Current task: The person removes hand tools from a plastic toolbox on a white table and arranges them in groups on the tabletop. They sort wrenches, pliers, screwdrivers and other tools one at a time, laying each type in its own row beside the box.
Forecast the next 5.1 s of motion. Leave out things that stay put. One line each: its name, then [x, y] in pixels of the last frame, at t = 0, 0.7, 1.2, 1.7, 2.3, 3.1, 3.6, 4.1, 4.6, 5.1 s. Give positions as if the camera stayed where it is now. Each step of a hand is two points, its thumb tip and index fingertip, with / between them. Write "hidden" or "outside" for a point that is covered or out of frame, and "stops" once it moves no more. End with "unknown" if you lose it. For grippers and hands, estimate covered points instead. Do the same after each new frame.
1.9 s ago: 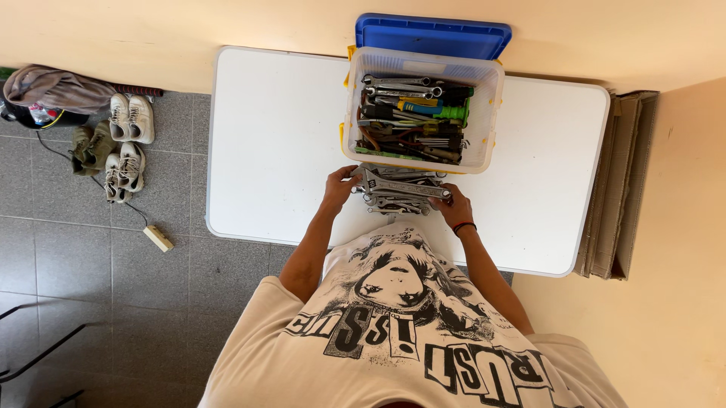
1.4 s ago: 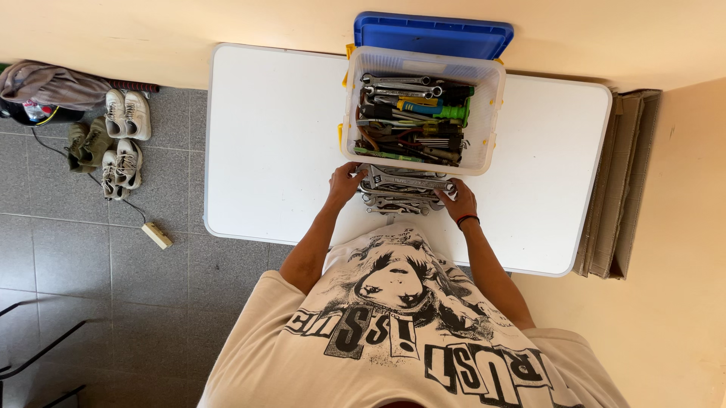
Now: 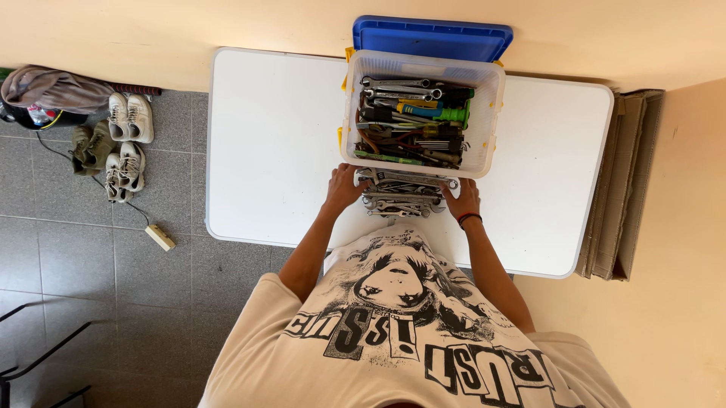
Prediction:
silver combination wrench: [399, 83] [399, 83] [399, 83] [408, 91] [421, 104] [410, 196] [403, 199] [403, 196] hidden hidden
left hand: [368, 184]/[359, 166] [392, 136]/[389, 123] [383, 96]/[386, 83] [382, 95]/[383, 92] [402, 108]/[408, 98] [386, 201]/[389, 186] [378, 196]/[381, 187] [382, 198]/[384, 187] [394, 198]/[394, 191] [392, 147]/[395, 134]
right hand: [441, 187]/[455, 173] [439, 141]/[444, 135] [426, 107]/[433, 89] [423, 99]/[426, 94] [451, 123]/[457, 109] [443, 202]/[448, 198] [427, 202]/[431, 201] [427, 204]/[431, 196] [425, 197]/[427, 191] [433, 143]/[438, 131]

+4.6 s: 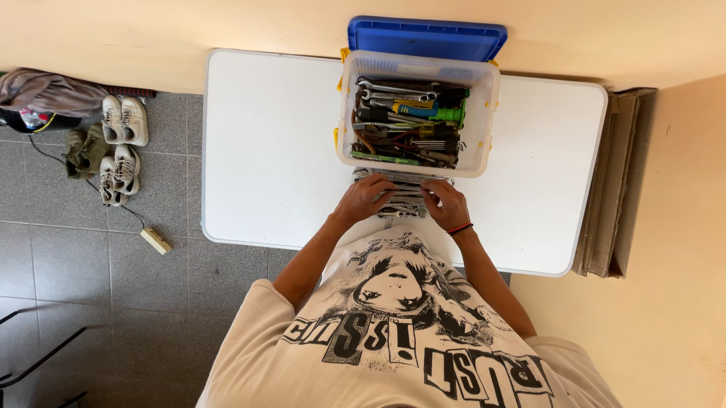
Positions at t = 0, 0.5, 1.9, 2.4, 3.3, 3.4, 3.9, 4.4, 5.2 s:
slim silver combination wrench: [395, 96] [395, 96] [401, 97] [421, 109] [412, 190] [410, 191] [403, 192] [401, 190] hidden
left hand: [391, 194]/[392, 187] [388, 143]/[391, 130] [377, 99]/[378, 93] [392, 107]/[390, 104] [382, 195]/[381, 180] [382, 197]/[382, 181] [380, 198]/[381, 182] [378, 197]/[377, 179] [393, 134]/[393, 118]
right hand: [423, 191]/[424, 185] [429, 138]/[434, 126] [423, 108]/[424, 100] [450, 115]/[450, 104] [436, 199]/[440, 188] [434, 200]/[439, 189] [428, 198]/[432, 188] [426, 197]/[431, 184] [435, 122]/[438, 113]

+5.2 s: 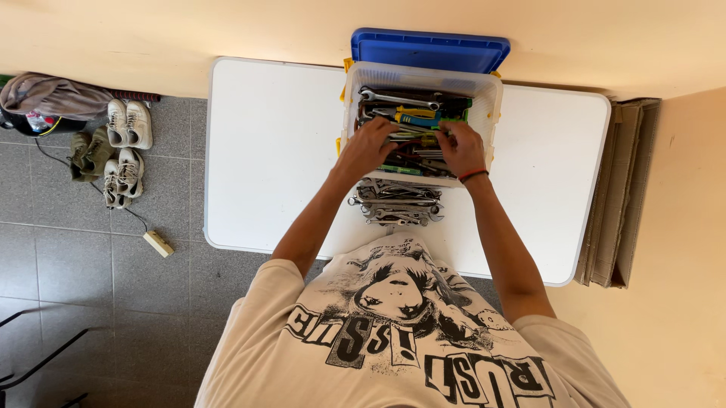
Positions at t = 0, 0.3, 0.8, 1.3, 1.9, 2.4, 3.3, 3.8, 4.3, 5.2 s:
large silver combination wrench: [400, 100] [400, 100] [406, 104] [416, 108] [412, 189] [405, 202] [402, 195] stops
left hand: [395, 145]/[395, 129] [377, 116]/[383, 103] [379, 100]/[380, 89] [377, 108]/[383, 98] [383, 202]/[383, 184] [377, 206]/[378, 194] [374, 205]/[376, 190] [396, 203]/[399, 191] [374, 120]/[384, 104] [382, 106]/[383, 104]
right hand: [437, 133]/[440, 124] [437, 115]/[442, 106] [437, 111]/[441, 107] [452, 115]/[457, 110] [462, 190]/[460, 183] [436, 211]/[438, 198] [427, 204]/[434, 189] [419, 206]/[420, 201] [439, 121]/[447, 112] [437, 108]/[438, 98]

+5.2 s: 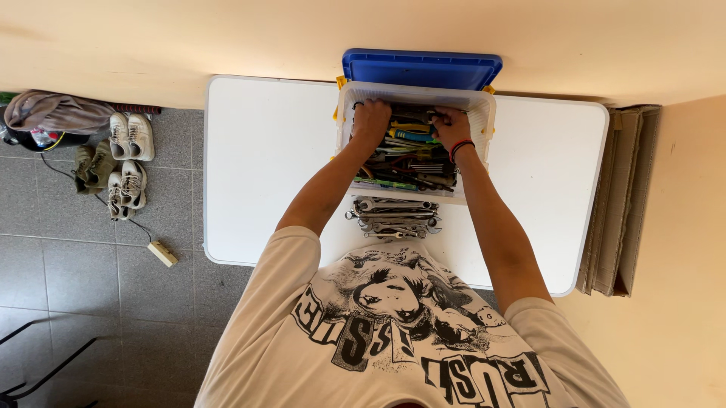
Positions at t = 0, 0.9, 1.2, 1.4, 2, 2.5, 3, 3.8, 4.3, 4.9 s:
dark rusty wrench: [406, 112] [412, 178] [403, 215] [401, 214] [398, 207] stops
yellow and blue pliers: [410, 133] [410, 133] [410, 133] [410, 133] [410, 133] [410, 133] [410, 133] [410, 133] [404, 129] [424, 145]
left hand: [379, 117]/[380, 114] [378, 186]/[382, 164] [371, 226]/[377, 204] [369, 218]/[371, 202] [367, 213]/[369, 205] [375, 214]/[375, 206] [382, 178]/[383, 173] [375, 116]/[378, 110] [380, 130]/[388, 118] [401, 143]/[405, 123]
right hand: [434, 118]/[435, 107] [447, 190]/[454, 167] [438, 228]/[443, 207] [429, 230]/[435, 211] [424, 220]/[430, 202] [419, 217]/[422, 206] [435, 176]/[438, 167] [424, 122]/[431, 119] [414, 139]/[422, 132] [437, 164]/[447, 158]

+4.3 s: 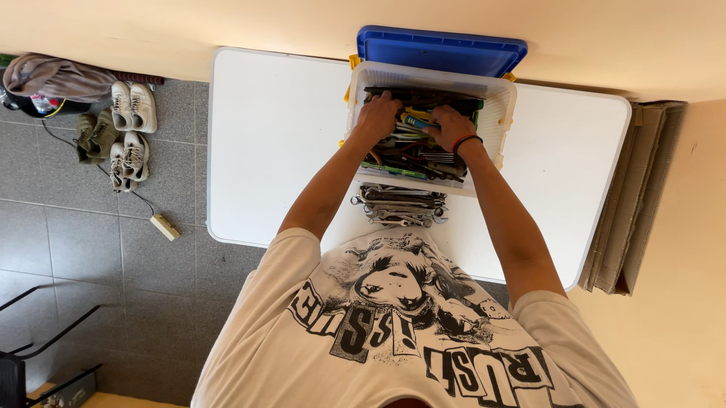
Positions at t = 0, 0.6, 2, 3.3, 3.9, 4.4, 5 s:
yellow and blue pliers: [416, 120] [438, 139] [476, 219] [463, 223] stops
dark rusty pincers: [417, 97] [417, 97] [417, 97] [417, 97] [422, 103] [442, 121] [491, 230]
left hand: [390, 119]/[399, 108] [413, 136]/[418, 115] [467, 233]/[485, 211] [394, 122]/[401, 102] [399, 108]/[402, 105] [421, 135]/[423, 125] [481, 240]/[488, 230]
right hand: [425, 131]/[435, 124] [449, 160]/[461, 154] [461, 229]/[470, 232] [434, 120]/[445, 107] [444, 112]/[450, 100] [431, 142]/[447, 110] [472, 240]/[505, 224]

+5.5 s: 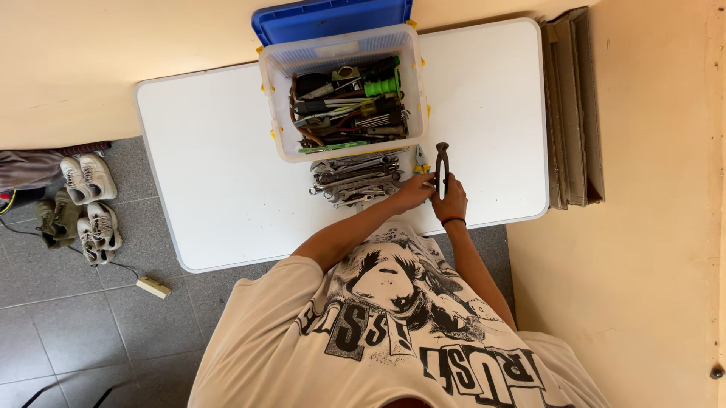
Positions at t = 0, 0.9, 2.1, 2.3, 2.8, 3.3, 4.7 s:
yellow and blue pliers: [422, 169] [424, 171] [406, 178] stops
dark rusty pincers: [442, 170] [435, 161] [387, 179] stops
black-handled metal tool: [324, 105] [324, 105] [324, 105] [324, 105] [329, 113] [318, 101] [343, 176]
left hand: [435, 190]/[441, 177] [440, 190]/[428, 161] [317, 127]/[321, 110] [315, 113]/[317, 112] [311, 107]/[313, 108] [309, 105]/[307, 91] [329, 189]/[331, 170]
right hand: [434, 192]/[446, 174] [442, 176]/[447, 162] [358, 123]/[355, 114] [353, 113]/[343, 104] [344, 114]/[342, 111] [343, 98]/[338, 91] [367, 177]/[362, 167]

